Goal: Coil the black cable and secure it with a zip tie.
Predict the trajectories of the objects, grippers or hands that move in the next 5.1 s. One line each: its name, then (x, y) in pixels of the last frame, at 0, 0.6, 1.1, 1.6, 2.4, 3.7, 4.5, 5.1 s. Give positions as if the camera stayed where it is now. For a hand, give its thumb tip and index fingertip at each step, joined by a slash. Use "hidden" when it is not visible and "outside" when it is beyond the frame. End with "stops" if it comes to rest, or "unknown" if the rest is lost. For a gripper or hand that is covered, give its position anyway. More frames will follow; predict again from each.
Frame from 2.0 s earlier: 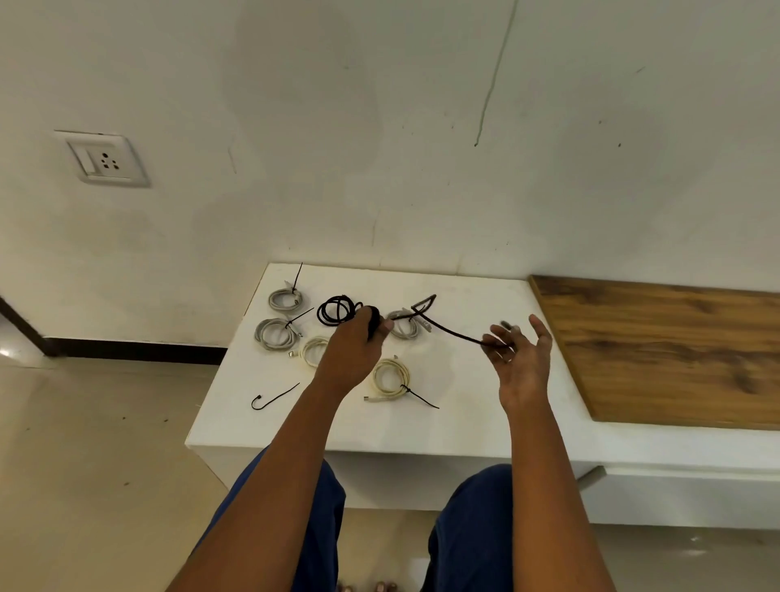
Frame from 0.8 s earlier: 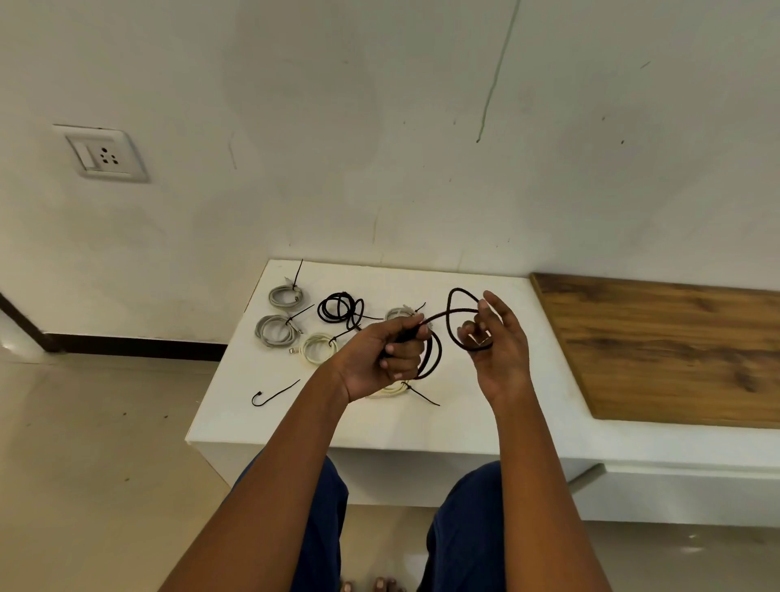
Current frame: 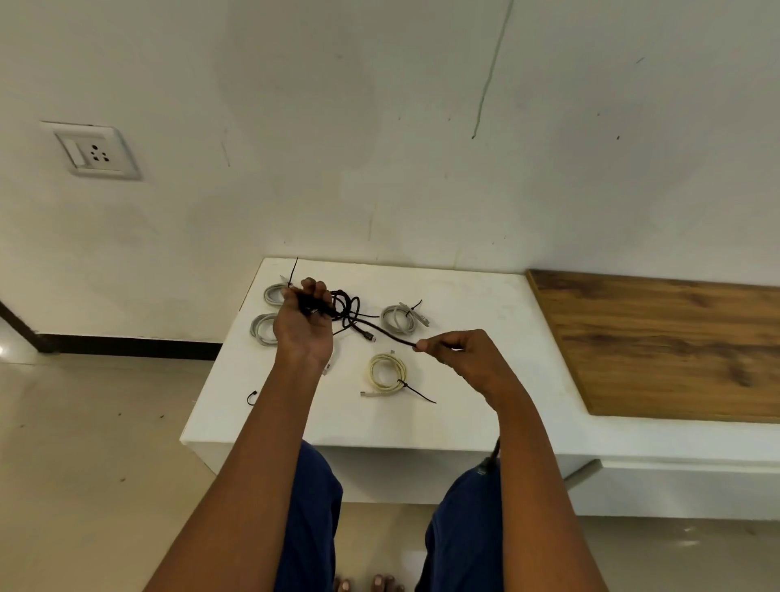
black cable: (331, 311) (401, 325) (411, 331) (348, 316) (394, 329) (392, 334) (400, 331) (391, 335)
left hand: (292, 288)/(305, 285) (393, 312)/(398, 330) (403, 301)/(401, 322) (327, 288)/(338, 294) (400, 326)/(401, 348) (383, 308)/(385, 330) (390, 318)/(395, 328) (378, 322)/(377, 334)
right hand: (418, 344)/(415, 347) (424, 320)/(417, 323) (430, 309)/(419, 309) (402, 343)/(388, 343) (418, 333)/(409, 341) (400, 322)/(390, 304) (414, 317)/(405, 305) (404, 309)/(384, 326)

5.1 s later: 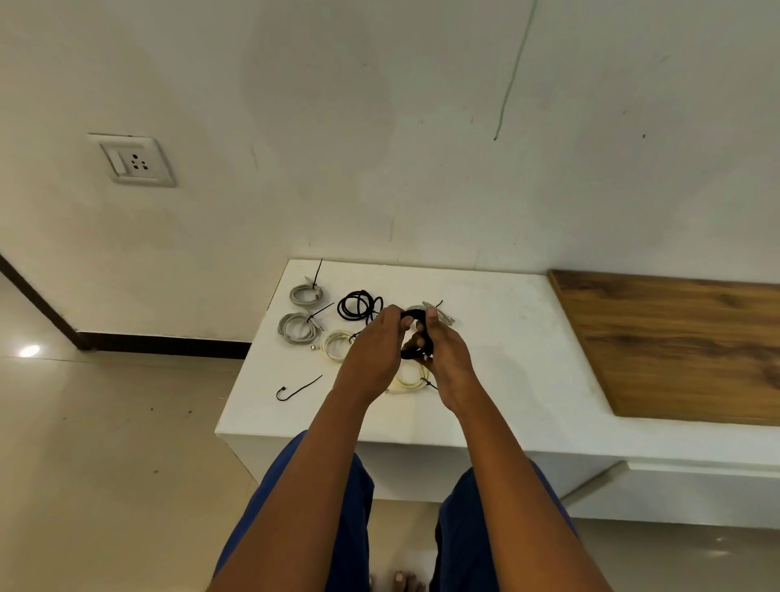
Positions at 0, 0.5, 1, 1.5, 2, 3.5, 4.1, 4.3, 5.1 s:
black cable: (416, 333) (400, 349) (411, 348) (423, 353) (433, 345) (416, 337) (426, 337) (430, 336) (443, 344)
black zip tie: (297, 391) (309, 385) (318, 381) (415, 322) (428, 320) hidden hidden hidden (449, 319)
left hand: (403, 320)/(402, 332) (341, 346)/(343, 348) (309, 388)/(311, 382) (402, 326)/(401, 323) (408, 316)/(418, 321) (408, 331)/(415, 343) (418, 329)/(423, 339) (418, 328)/(425, 334) (434, 324)/(435, 321)
right hand: (429, 308)/(409, 325) (415, 319)/(408, 339) (427, 321)/(416, 339) (433, 324)/(422, 321) (431, 317)/(426, 315) (429, 325)/(422, 313) (435, 325)/(419, 325) (439, 326)/(423, 327) (456, 320)/(446, 323)

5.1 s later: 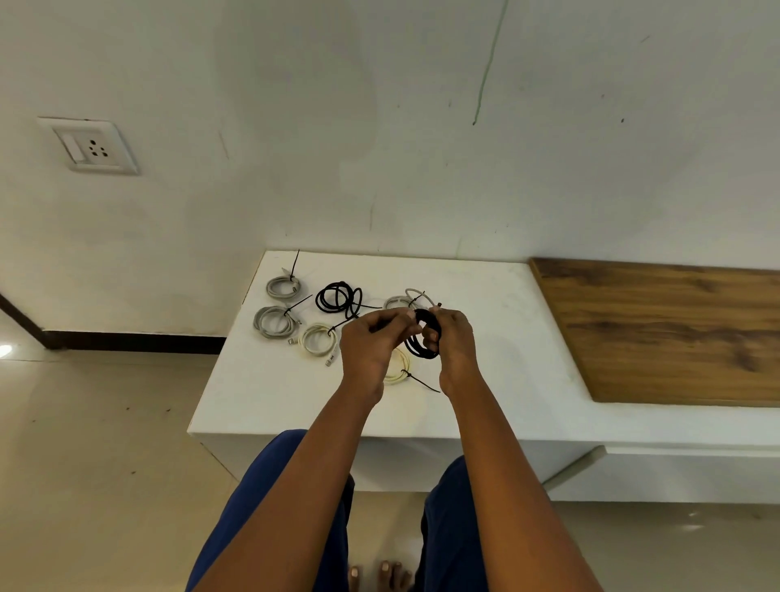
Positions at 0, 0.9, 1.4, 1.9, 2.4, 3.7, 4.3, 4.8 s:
black cable: (422, 334) (414, 334) (416, 334) (415, 334) (413, 331) (406, 337) (409, 349) (447, 346)
black zip tie: (424, 310) (404, 295) (410, 302) (410, 302) (407, 303) (390, 297) (396, 310) (451, 309)
left hand: (412, 315)/(413, 312) (397, 297)/(397, 285) (402, 306)/(405, 302) (400, 303)/(402, 301) (400, 302)/(403, 299) (390, 293)/(392, 290) (394, 308)/(398, 305) (428, 346)/(429, 345)
right hand: (434, 310)/(425, 314) (413, 304)/(409, 313) (413, 304)/(411, 312) (410, 305)/(414, 318) (409, 305)/(405, 308) (402, 310)/(396, 311) (401, 320)/(395, 328) (461, 344)/(456, 336)

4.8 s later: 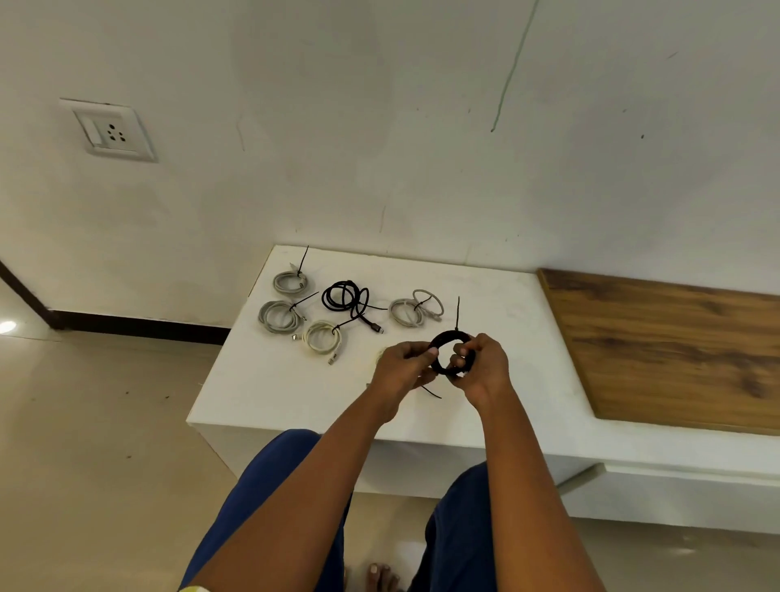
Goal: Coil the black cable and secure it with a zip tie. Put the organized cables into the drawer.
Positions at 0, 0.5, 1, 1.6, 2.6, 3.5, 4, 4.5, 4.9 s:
black cable: (452, 353) (464, 365) stops
black zip tie: (458, 316) (460, 341) (450, 338) stops
white drawer: (400, 470) (400, 470) (400, 470) (393, 497) (395, 532) outside stops
coiled cream cable: (379, 363) (379, 363) (379, 363) (379, 363) (379, 363) (379, 363) (379, 363) (386, 368) (326, 484)
left hand: (433, 351)/(433, 351) (452, 374)/(460, 367) (413, 362)/(416, 353) (264, 408)/(209, 405) (354, 450)/(351, 452) (325, 568)/(338, 561) (383, 414)/(381, 408) (374, 374)/(365, 361) (301, 485)/(304, 480)
right hand: (465, 352)/(462, 343) (487, 372)/(480, 361) (470, 358)/(474, 345) (325, 446)/(316, 424) (355, 482)/(354, 474) (347, 591)/(346, 568) (389, 416)/(385, 413) (401, 382)/(407, 380) (347, 506)/(351, 507)

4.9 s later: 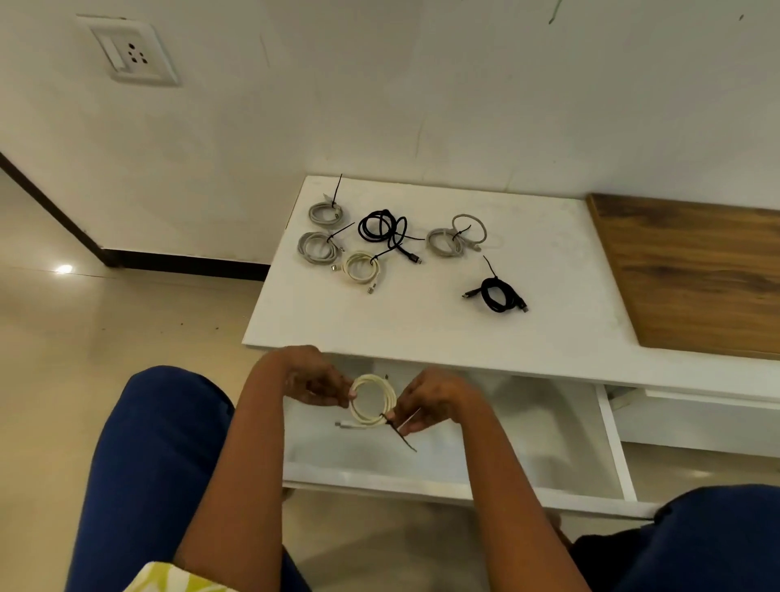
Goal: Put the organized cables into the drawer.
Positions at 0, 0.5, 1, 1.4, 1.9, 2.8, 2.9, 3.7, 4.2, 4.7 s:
black cable: (498, 295) (498, 295) (498, 295) (498, 295) (498, 294) (371, 417) (359, 417) (345, 396) (342, 395) (339, 393)
black zip tie: (490, 267) (490, 267) (490, 267) (490, 267) (490, 267) (369, 388) (360, 389) (347, 378) (344, 375) (341, 370)
coiled cream cable: (372, 399) (331, 423) (333, 437) stops
left hand: (349, 399)/(352, 395) (313, 414)/(315, 415) (328, 420)/(329, 423) (400, 366)/(394, 372) (473, 290)/(453, 275) (354, 425)/(359, 424) (345, 422)/(345, 422) (340, 396)/(330, 388) (358, 385)/(360, 386) (353, 270)/(333, 271)
right hand: (392, 418)/(395, 419) (348, 429)/(351, 431) (357, 431)/(357, 438) (404, 368)/(402, 374) (508, 292)/(524, 288) (384, 411)/(386, 402) (373, 416)/(375, 407) (358, 398)/(360, 393) (365, 373)/(357, 376) (367, 266)/(383, 271)

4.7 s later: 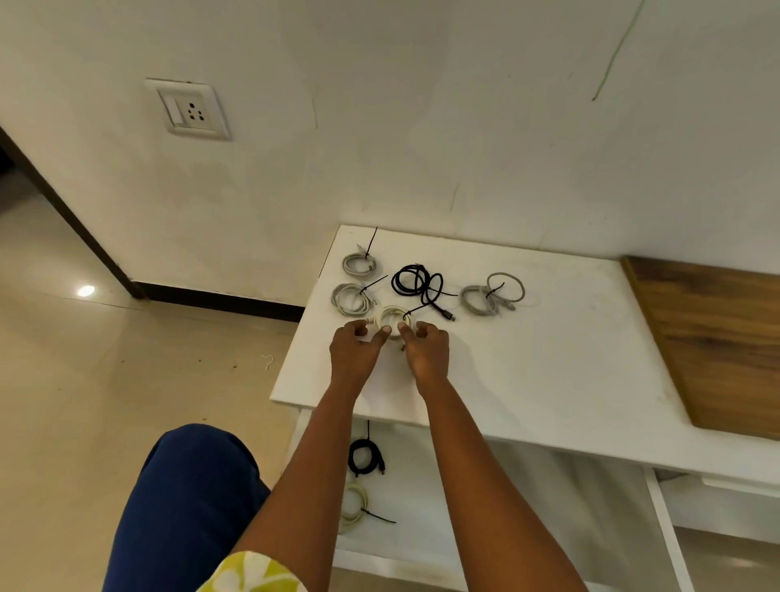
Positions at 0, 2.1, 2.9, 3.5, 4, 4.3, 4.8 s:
coiled cream cable: (394, 321) (416, 518) stops
coiled grey cable: (352, 300) (352, 300) (350, 299) (385, 426) (422, 473) (420, 465) (418, 467)
left hand: (388, 327)/(366, 324) (420, 463)/(424, 468) (344, 308)/(335, 297) (374, 429)/(366, 431) (414, 474)/(405, 478) (399, 469)/(394, 461) (394, 458)/(393, 448)
right hand: (401, 322)/(415, 326) (433, 457)/(434, 461) (360, 311)/(367, 299) (405, 432)/(406, 416) (441, 478)/(435, 464) (440, 470)/(436, 453) (436, 465)/(437, 450)

